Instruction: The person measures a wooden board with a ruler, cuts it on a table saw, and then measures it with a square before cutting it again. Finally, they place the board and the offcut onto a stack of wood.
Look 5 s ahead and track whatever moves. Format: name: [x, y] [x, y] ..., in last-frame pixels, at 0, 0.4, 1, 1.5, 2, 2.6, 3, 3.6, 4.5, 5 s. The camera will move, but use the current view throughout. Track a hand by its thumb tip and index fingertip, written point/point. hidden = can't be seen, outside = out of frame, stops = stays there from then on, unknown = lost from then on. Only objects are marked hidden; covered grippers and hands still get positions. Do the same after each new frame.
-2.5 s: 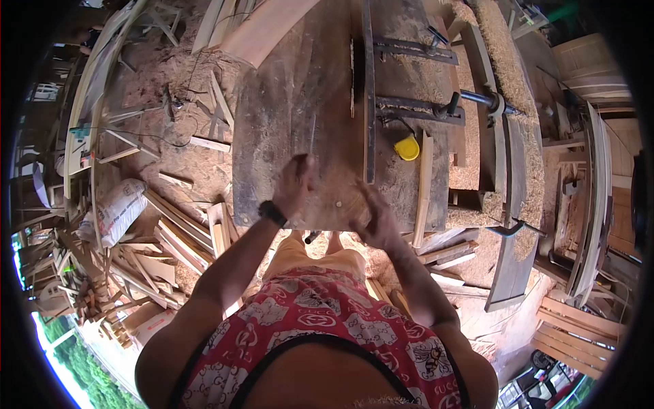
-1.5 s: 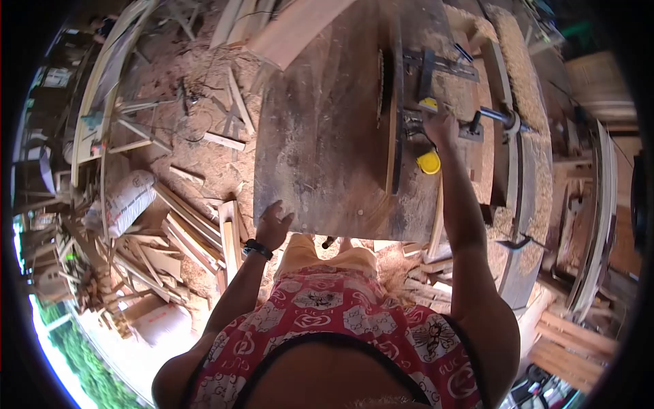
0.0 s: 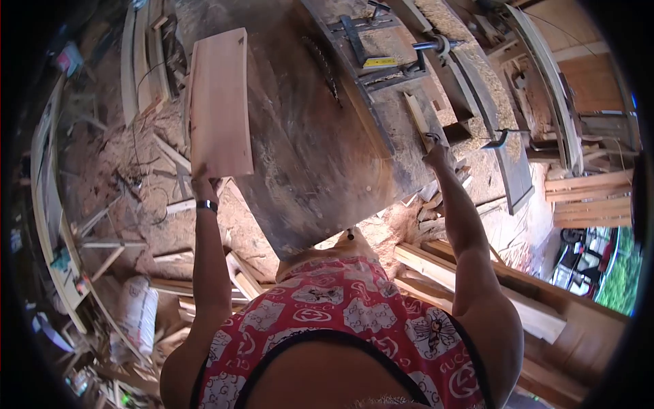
wide reddish wooden board: [221, 102] [258, 187] [253, 202] stops
yellow tape measure: [432, 141] [453, 183] hidden hidden hidden hidden [272, 288] [284, 314] [295, 337] [295, 337]
thin wooden strip: [419, 123] [436, 193] [256, 292] [252, 345] [266, 338] [274, 317] [273, 321] [273, 321] hidden hidden
left hand: [209, 165]/[210, 161] [265, 246]/[257, 243] [320, 293]/[313, 284] [261, 331]/[264, 330] [275, 339]/[278, 338] [284, 329]/[287, 333] [260, 307]/[264, 300] [292, 336]/[296, 343] [225, 323]/[228, 325] [224, 251]/[222, 240]
right hand: [427, 155]/[437, 146] [434, 173]/[435, 178] [291, 291]/[279, 278] [271, 320]/[265, 309] [259, 322]/[252, 313] [260, 311]/[257, 301] [263, 331]/[255, 324] [259, 300]/[258, 292] [286, 312]/[286, 302] [403, 256]/[408, 243]

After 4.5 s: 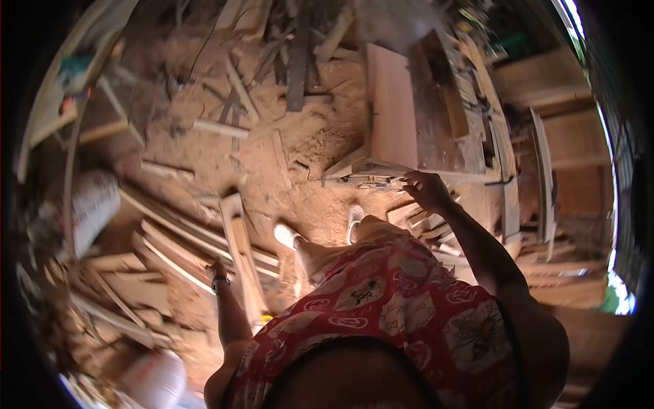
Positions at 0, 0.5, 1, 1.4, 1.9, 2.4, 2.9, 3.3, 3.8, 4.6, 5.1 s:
wide reddish wooden board: [391, 107] [391, 107] [389, 104] [384, 102] [388, 104] [390, 104] [370, 103] [377, 104] [366, 102] [415, 109] [461, 126]
try square with yellow handle: [456, 84] [456, 84] [456, 84] [453, 82] [466, 97] [467, 133] stops
left hand: [218, 248]/[212, 257] [344, 123]/[328, 125] [375, 129]/[357, 119] [373, 129]/[352, 122] [375, 128]/[356, 128] [377, 128]/[359, 120] [361, 126]/[340, 127] [368, 124]/[351, 126] [357, 124]/[338, 125] [404, 138]/[382, 130] [473, 145]/[446, 132]
right hand: [406, 184]/[408, 176] [473, 191]/[474, 185] [472, 114]/[470, 107] [462, 95]/[459, 88] [469, 111]/[469, 101] [477, 146]/[476, 137] [490, 154]/[495, 147] [471, 193]/[461, 192] [465, 189]/[452, 187] [436, 198]/[434, 192] [462, 162]/[471, 145]

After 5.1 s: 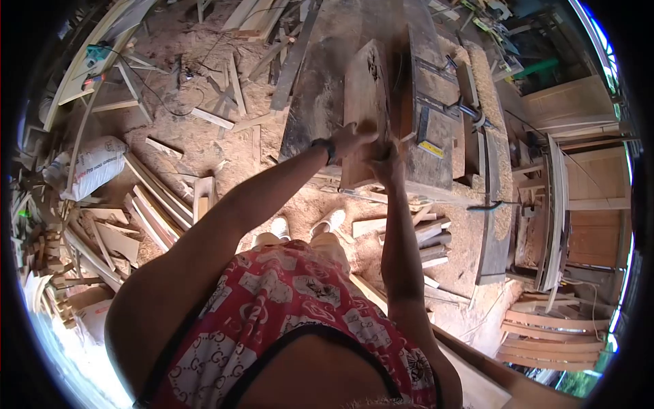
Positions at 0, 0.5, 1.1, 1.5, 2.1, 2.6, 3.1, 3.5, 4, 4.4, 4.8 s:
wide reddish wooden board: [366, 110] [389, 162] [411, 141] [416, 137] [425, 135] [422, 127] [426, 125] [425, 120] [424, 115] [423, 110] [424, 103]
left hand: [377, 133]/[356, 121] [399, 204]/[379, 162] [421, 170]/[402, 135] [419, 166]/[411, 141] [417, 168]/[418, 145] [416, 160]/[415, 141] [421, 155]/[421, 137] [420, 152]/[419, 134] [419, 145]/[417, 127] [418, 139]/[417, 121] [419, 130]/[416, 113]
right hand: [366, 155]/[390, 137] [377, 227]/[396, 210] [396, 195]/[422, 175] [405, 194]/[427, 172] [412, 201]/[432, 179] [412, 191]/[432, 170] [414, 189]/[430, 168] [414, 185]/[429, 164] [414, 176]/[430, 157] [413, 168]/[431, 150] [416, 159]/[432, 141]

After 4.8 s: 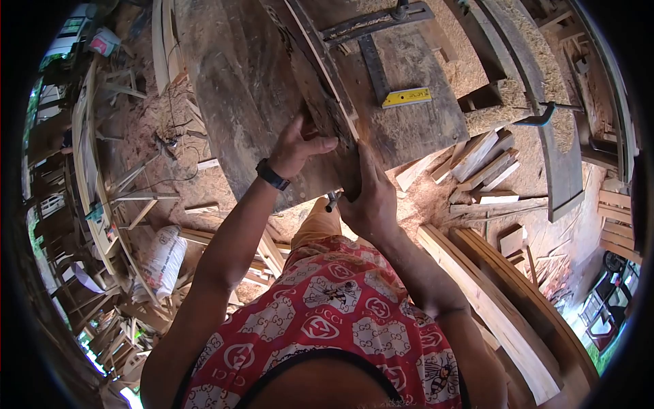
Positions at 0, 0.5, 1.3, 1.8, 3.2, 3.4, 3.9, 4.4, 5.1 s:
wide reddish wooden board: [314, 80] [309, 63] [295, 44] [272, 32] [260, 26] [259, 19] [270, 20] [265, 13] outside
left hand: [333, 137]/[323, 94] [324, 116]/[315, 76] [306, 83]/[304, 60] [292, 54]/[292, 32] [208, 81]/[192, 84] [209, 102]/[206, 109] [204, 104]/[208, 113] stops
right hand: [354, 189]/[365, 140] [345, 168]/[357, 118] [327, 129]/[338, 83] [305, 98]/[314, 54] [286, 47]/[303, 23] [281, 41]/[300, 15] [279, 18]/[299, 2] [275, 7]/outside outside

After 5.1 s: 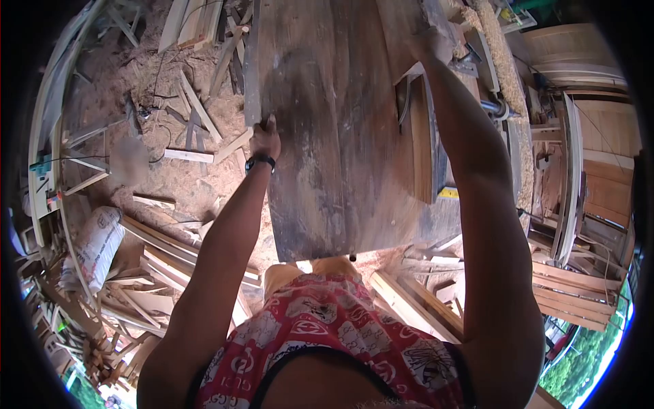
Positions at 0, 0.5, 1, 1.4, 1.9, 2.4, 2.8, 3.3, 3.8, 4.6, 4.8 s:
wide reddish wooden board: [404, 33] outside [315, 22] [314, 185] [354, 264] [374, 298] [377, 290] [376, 287] [392, 326] [364, 243] [362, 225]
try square with yellow handle: [443, 184] [443, 184] [443, 184] [443, 184] [443, 184] [443, 184] [444, 177] [439, 209] [403, 344] [314, 313] [309, 306]
left hand: [273, 113]/[263, 123] [270, 112]/[263, 125] [266, 113]/[259, 122] [285, 187]/[277, 171] [360, 318]/[355, 283] [374, 324]/[356, 300] [375, 326]/[354, 298] [375, 324]/[355, 297] [401, 325]/[404, 326] [369, 296]/[358, 289] [370, 291]/[351, 282]
right hand: [407, 33]/[433, 30] outside [314, 46]/[342, 33] [334, 265]/[355, 235] [385, 281]/[361, 277] [404, 249]/[401, 244] [434, 197]/[437, 173] [424, 227]/[439, 215] [396, 344]/[404, 337] [369, 281]/[355, 284] [351, 277]/[349, 268]

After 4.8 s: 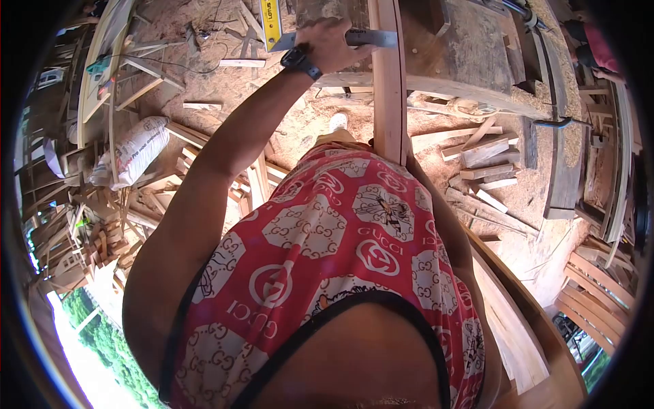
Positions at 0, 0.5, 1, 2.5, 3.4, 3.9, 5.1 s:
try square with yellow handle: [298, 39] [303, 39] [302, 38] [310, 34] [317, 30] stops
left hand: [370, 46]/[347, 26] [374, 49]/[348, 21] [375, 49]/[348, 27] [383, 47]/[361, 26] [391, 49]/[366, 30] [390, 50]/[364, 33] [387, 48]/[362, 28]
right hand: [377, 130]/[377, 125] [379, 130]/[380, 118] [372, 134]/[387, 117] [388, 127]/[380, 119] [377, 126]/[380, 116] [379, 126]/[382, 118] [396, 120]/[381, 115]

